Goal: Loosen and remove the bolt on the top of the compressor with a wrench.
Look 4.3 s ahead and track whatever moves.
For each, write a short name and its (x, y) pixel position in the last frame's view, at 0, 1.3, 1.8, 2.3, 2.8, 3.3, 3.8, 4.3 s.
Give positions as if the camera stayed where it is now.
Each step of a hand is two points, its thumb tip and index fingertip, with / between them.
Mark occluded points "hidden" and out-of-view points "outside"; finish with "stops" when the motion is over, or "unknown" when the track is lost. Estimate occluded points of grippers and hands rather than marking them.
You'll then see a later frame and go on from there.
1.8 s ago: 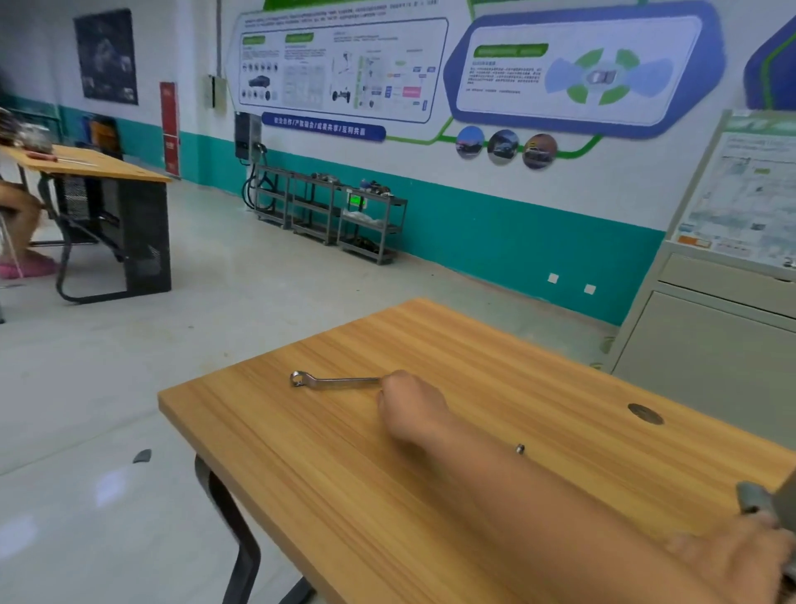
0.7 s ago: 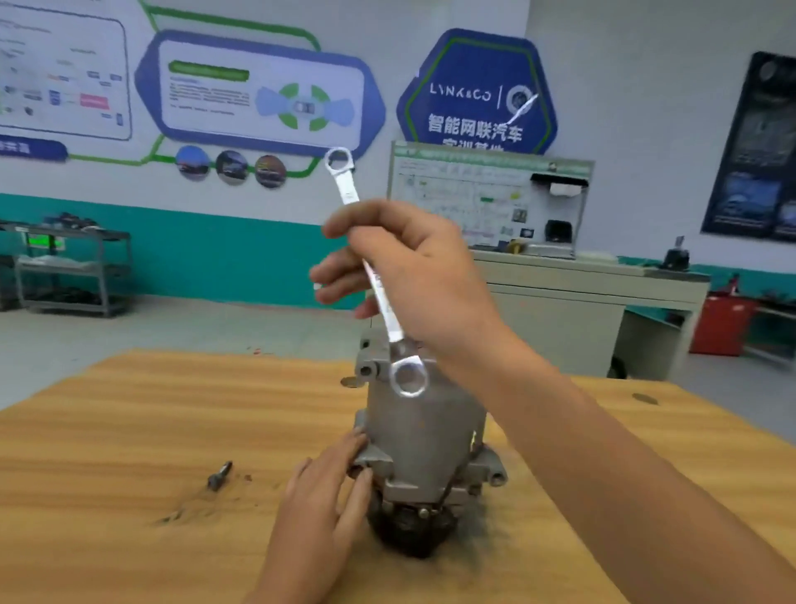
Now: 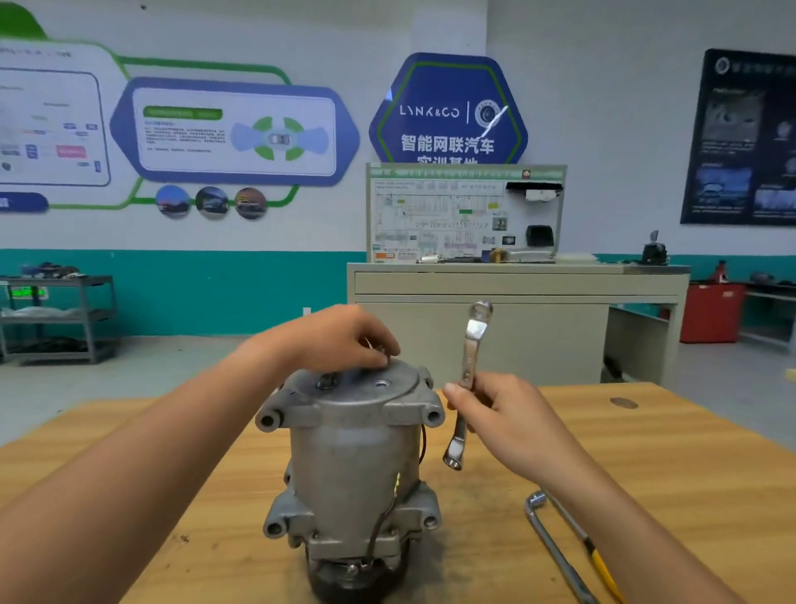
silver double-ended ring wrench: (468, 384) (465, 433) (467, 405) (424, 402) (423, 396) (392, 384) (397, 392) (434, 394)
gray metal compressor: (354, 473) (354, 473) (375, 468) (375, 467) (377, 464) (377, 473) stops
short steel flange bolt: (372, 354) (116, 559) (129, 559) stops
left hand: (386, 354)/(402, 353) (129, 529)/(128, 513) (317, 378)/(309, 357) (305, 384)/(303, 365) (309, 379)/(303, 364) (308, 381)/(301, 366) (308, 383)/(297, 362) (304, 381)/(302, 355)
right hand: (440, 375)/(447, 407) (444, 391)/(441, 427) (427, 356)/(413, 388) (377, 374)/(346, 367) (369, 373)/(334, 373) (342, 373)/(340, 378) (366, 394)/(404, 391) (422, 370)/(484, 430)

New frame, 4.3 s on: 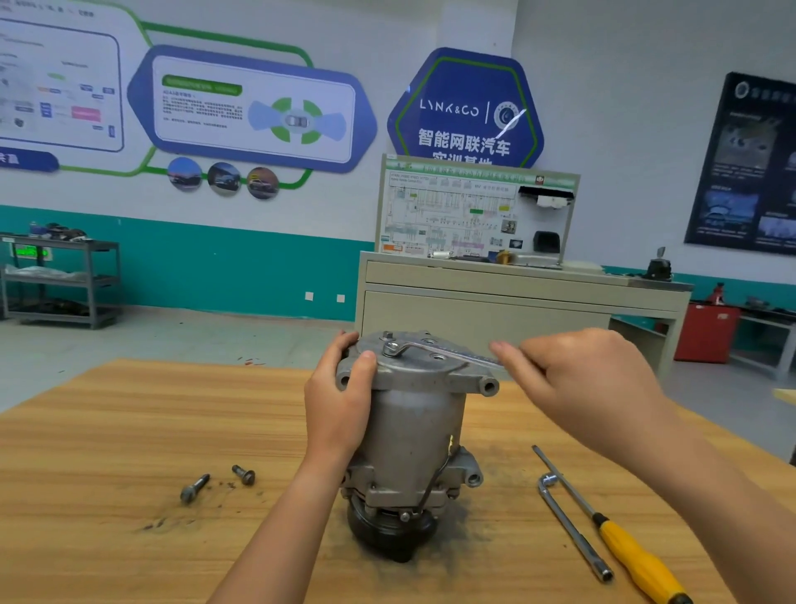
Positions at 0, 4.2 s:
silver double-ended ring wrench: (498, 365) (468, 353)
right hand: (489, 343)/(539, 398) (496, 336)/(446, 356)

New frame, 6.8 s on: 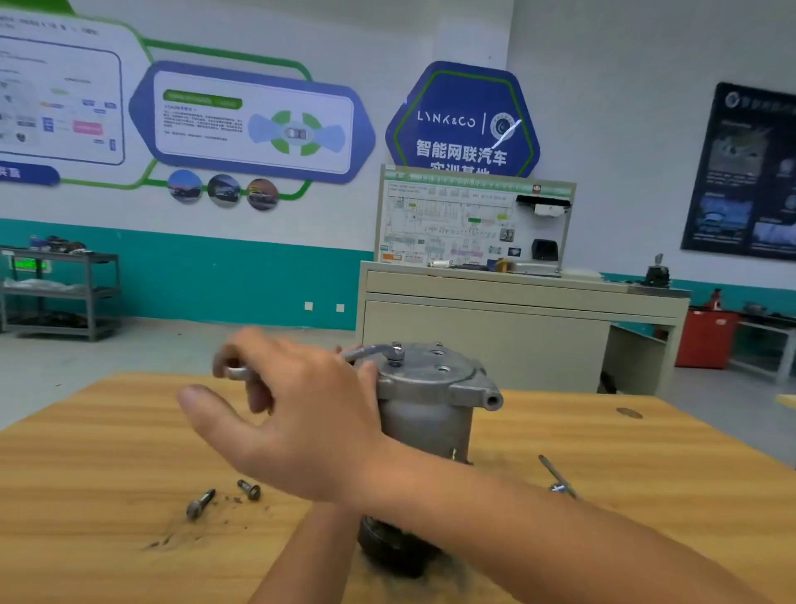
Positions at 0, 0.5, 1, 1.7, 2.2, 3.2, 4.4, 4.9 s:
silver double-ended ring wrench: (326, 361) (484, 351) (410, 331) (435, 345) (475, 366) (350, 376) (459, 364) (394, 322)
gray metal compressor: hidden (417, 454) (419, 450) (415, 458) (417, 445) (438, 432) (414, 450) (415, 450)
right hand: (196, 381)/(224, 365) (568, 338)/(542, 331) (394, 307)/(412, 313) (236, 341)/(272, 284) (490, 354)/(469, 365) (268, 417)/(286, 401) (502, 356)/(460, 391) (377, 287)/(392, 296)

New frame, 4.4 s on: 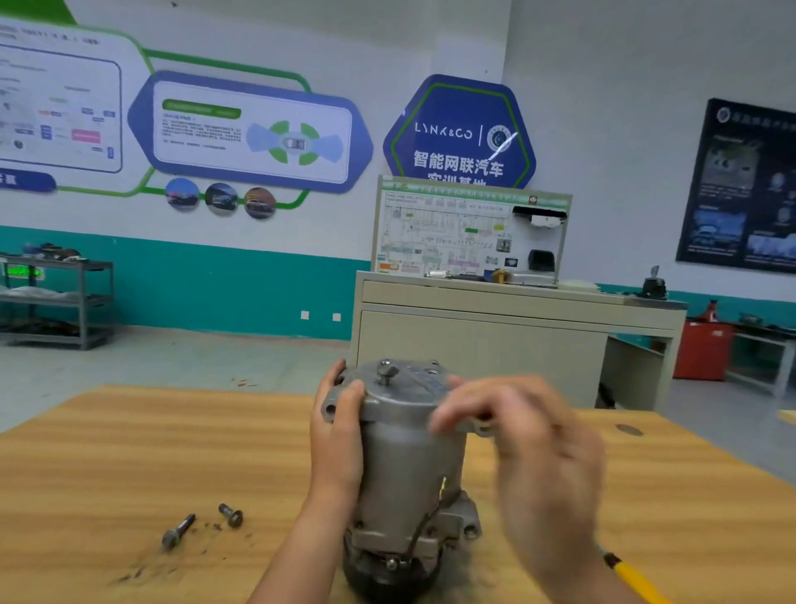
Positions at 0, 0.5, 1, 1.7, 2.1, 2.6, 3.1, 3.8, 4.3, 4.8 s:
silver double-ended ring wrench: (448, 395) (386, 337) (402, 379) (437, 387) (453, 390) (400, 337) (419, 341) (447, 347) (450, 363) (458, 402)
gray metal compressor: (404, 476) (406, 477) (390, 478) (400, 489) (402, 478) (405, 478) (401, 492) (405, 475) (401, 486) (405, 477)
left hand: (360, 379)/(350, 357) (365, 378)/(360, 356) (352, 379)/(368, 349) (354, 374)/(367, 363) (358, 378)/(364, 358) (358, 374)/(362, 354) (352, 380)/(365, 364) (356, 378)/(360, 355) stops
right hand: (494, 387)/(449, 424) (369, 302)/(385, 310) (405, 376)/(380, 426) (254, 324)/(263, 317) (511, 377)/(479, 403) (405, 318)/(403, 335) (213, 352)/(228, 317) (484, 321)/(472, 327) (222, 365)/(264, 301) (498, 400)/(465, 393)

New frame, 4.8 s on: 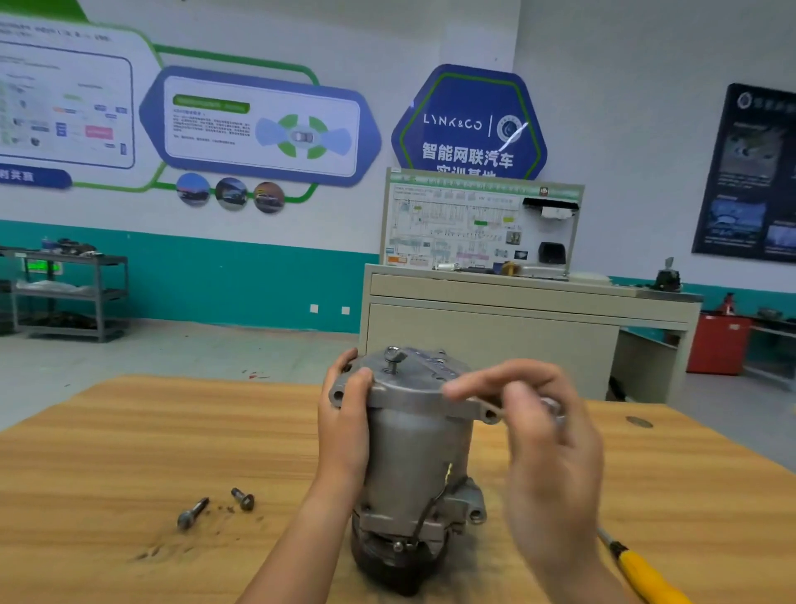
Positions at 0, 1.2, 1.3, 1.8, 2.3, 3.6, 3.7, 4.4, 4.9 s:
silver double-ended ring wrench: (460, 386) (448, 374) (483, 367) (502, 308) (485, 359) (472, 363) (480, 354) (446, 360) (427, 335)
short steel flange bolt: (393, 360) (399, 360) (395, 359) (392, 360) (304, 295) (247, 481) (244, 493) stops
left hand: (365, 366)/(365, 346) (366, 368)/(363, 346) (369, 367)/(366, 344) (368, 362)/(367, 339) (309, 275)/(312, 255) (345, 368)/(348, 349) (374, 367)/(360, 343) (376, 366)/(370, 349) (368, 362)/(369, 343)
right hand: (501, 384)/(468, 377) (473, 380)/(442, 334) (541, 358)/(518, 329) (502, 307)/(500, 292) (472, 377)/(472, 386) (477, 371)/(467, 364) (475, 357)/(464, 349) (452, 364)/(456, 356) (413, 309)/(432, 315)

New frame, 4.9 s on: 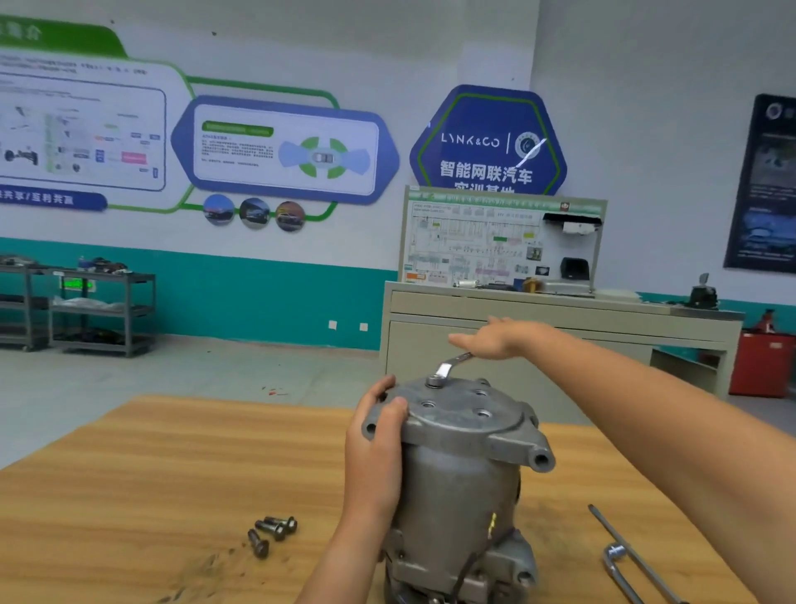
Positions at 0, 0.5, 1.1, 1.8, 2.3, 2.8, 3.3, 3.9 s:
silver double-ended ring wrench: (460, 360) (288, 352) (473, 355) (375, 391) (483, 353) (363, 358) (488, 355) hidden
gray metal compressor: (455, 501) (460, 519) (459, 491) (466, 474) (455, 508) (455, 525) (457, 512) (457, 559)
left hand: (405, 393)/(405, 372) (408, 404)/(401, 392) (405, 397)/(405, 375) (251, 451)/(296, 367) (413, 397)/(406, 378) (401, 410)/(409, 400) (400, 398)/(402, 380) (397, 382)/(411, 368)
right hand: (447, 333)/(465, 338) (249, 411)/(277, 336) (490, 336)/(517, 323) (227, 497)/(255, 400) (519, 324)/(525, 347) (244, 404)/(295, 326) (531, 331)/(524, 335) (271, 445)/(282, 413)

